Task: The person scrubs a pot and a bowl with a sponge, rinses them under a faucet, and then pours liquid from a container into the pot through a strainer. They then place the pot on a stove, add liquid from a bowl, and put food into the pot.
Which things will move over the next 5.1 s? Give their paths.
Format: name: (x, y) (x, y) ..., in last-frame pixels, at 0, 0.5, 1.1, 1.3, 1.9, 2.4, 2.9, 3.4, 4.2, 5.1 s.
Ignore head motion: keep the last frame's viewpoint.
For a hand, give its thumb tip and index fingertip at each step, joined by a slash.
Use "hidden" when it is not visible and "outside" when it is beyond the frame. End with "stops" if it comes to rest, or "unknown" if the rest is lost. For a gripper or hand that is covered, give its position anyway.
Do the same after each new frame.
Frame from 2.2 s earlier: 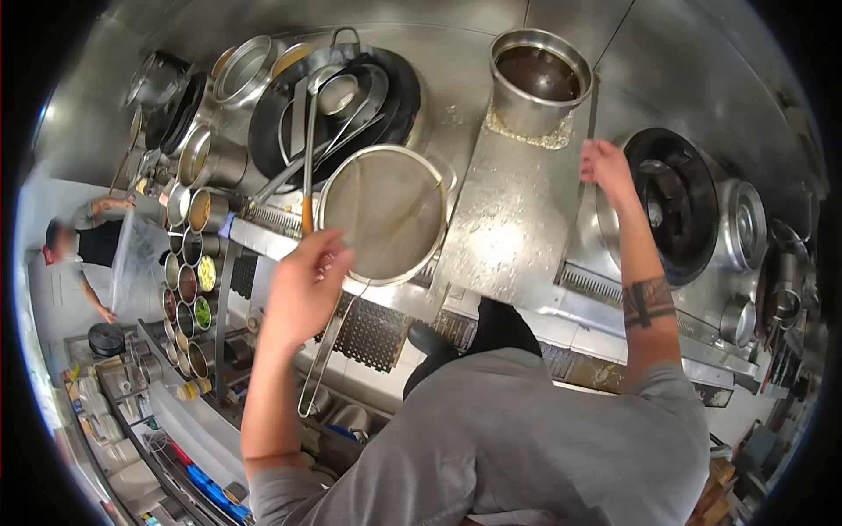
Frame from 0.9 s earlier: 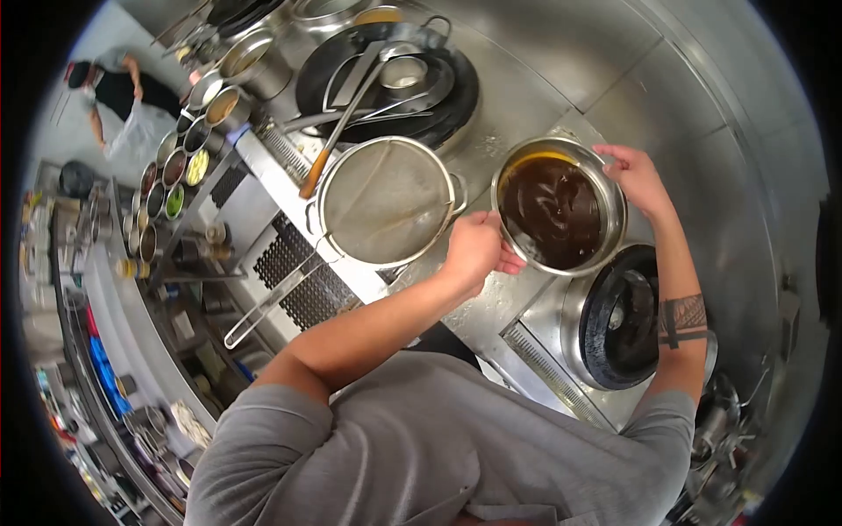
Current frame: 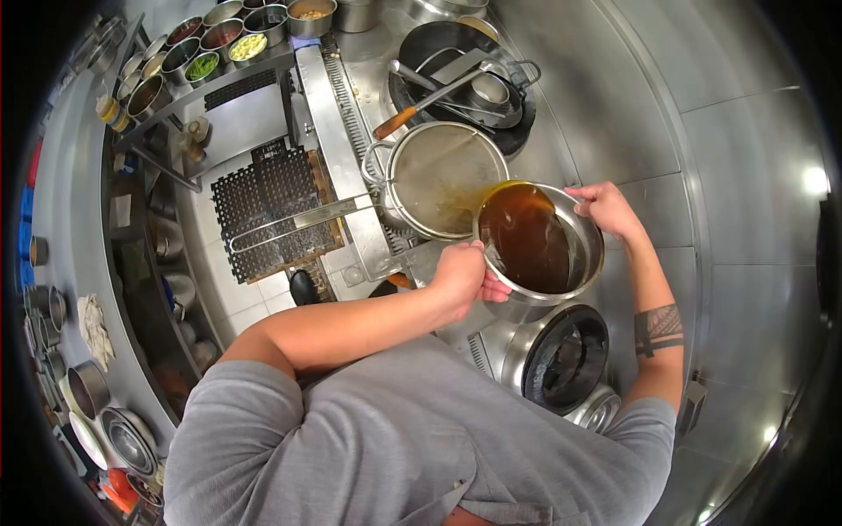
tall steel oil container: (538, 246) (539, 245) (539, 247) (539, 247) (542, 245) (542, 241) (544, 238) (543, 237) (541, 233) (542, 228)
left hand: (477, 238)/(496, 257) (476, 229)/(496, 248) (478, 234)/(495, 246) (476, 229)/(492, 245) (475, 227)/(490, 241) (473, 224)/(487, 238) (475, 234)/(494, 236) (471, 219)/(483, 233) (462, 218)/(473, 229) (458, 219)/(468, 228)
right hand: (580, 205)/(570, 186) (579, 200)/(569, 186) (576, 198)/(566, 187) (576, 197)/(567, 188) (578, 192)/(567, 184) (576, 185)/(566, 178) (574, 178)/(564, 171) (573, 174)/(563, 168) (562, 163)/(552, 157) (554, 154)/(545, 151)

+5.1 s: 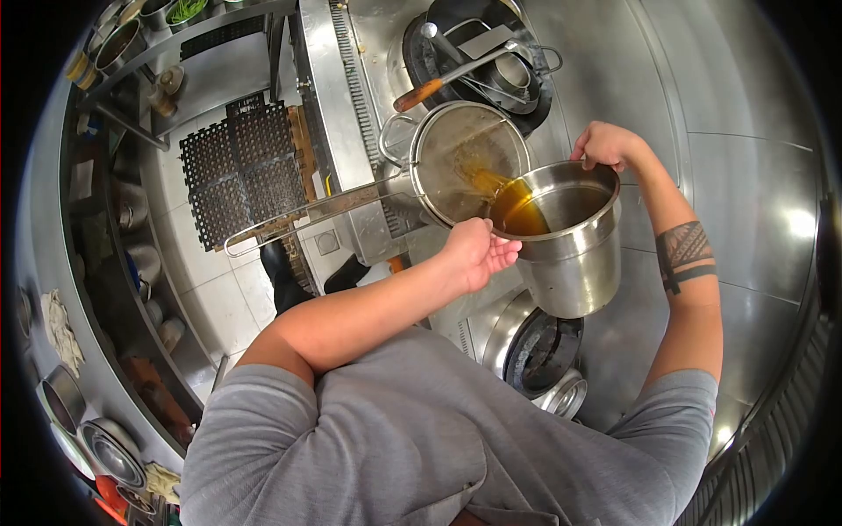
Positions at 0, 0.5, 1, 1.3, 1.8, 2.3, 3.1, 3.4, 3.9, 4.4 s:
tall steel oil container: (560, 231) (561, 228) (560, 224) (561, 228) (563, 231) (553, 257) (560, 235) stops
long-handled mesh strainer: (470, 163) (470, 163) (470, 163) (470, 163) (470, 163) (470, 163) (470, 163) (476, 164) (513, 166) (484, 162)
left hand: (488, 218)/(499, 230) (487, 219)/(497, 232) (484, 216)/(496, 232) (491, 222)/(502, 239) (507, 223)/(521, 247) (557, 266)/(553, 245) (320, 225)/(324, 187) (344, 257)/(327, 250) (368, 253)/(346, 255) (364, 258)/(344, 259)
right hand: (591, 165)/(580, 158) (588, 159)/(577, 153) (588, 155)/(576, 149) (593, 163)/(580, 155) (618, 194)/(605, 175) (579, 278)/(582, 282) (532, 289)/(525, 288) (452, 304)/(444, 304) (397, 356)/(390, 353) (396, 354)/(390, 353)

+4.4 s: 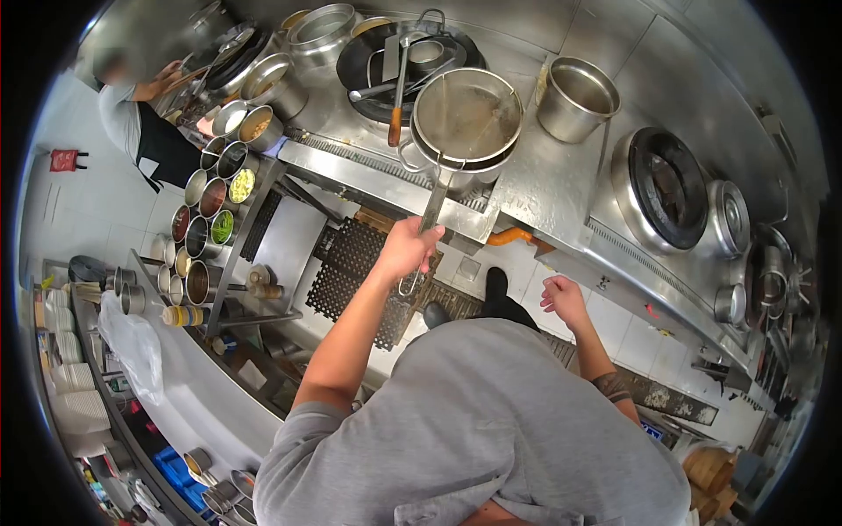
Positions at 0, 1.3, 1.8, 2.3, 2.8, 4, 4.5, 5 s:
long-handled mesh strainer: (467, 114) (354, 64) stops
left hand: (443, 225)/(436, 237) (352, 92)/(339, 103) (430, 215)/(426, 218) (399, 276)/(400, 284) (224, 98)/(222, 96) (233, 86)/(236, 86) (255, 77)/(257, 81) (273, 78)/(276, 79)
right hand: (547, 279)/(543, 283) (595, 245)/(594, 254) (543, 168)/(540, 174) (509, 97)/(503, 100) (328, 47)/(325, 51) (343, 22)/(344, 24) stops

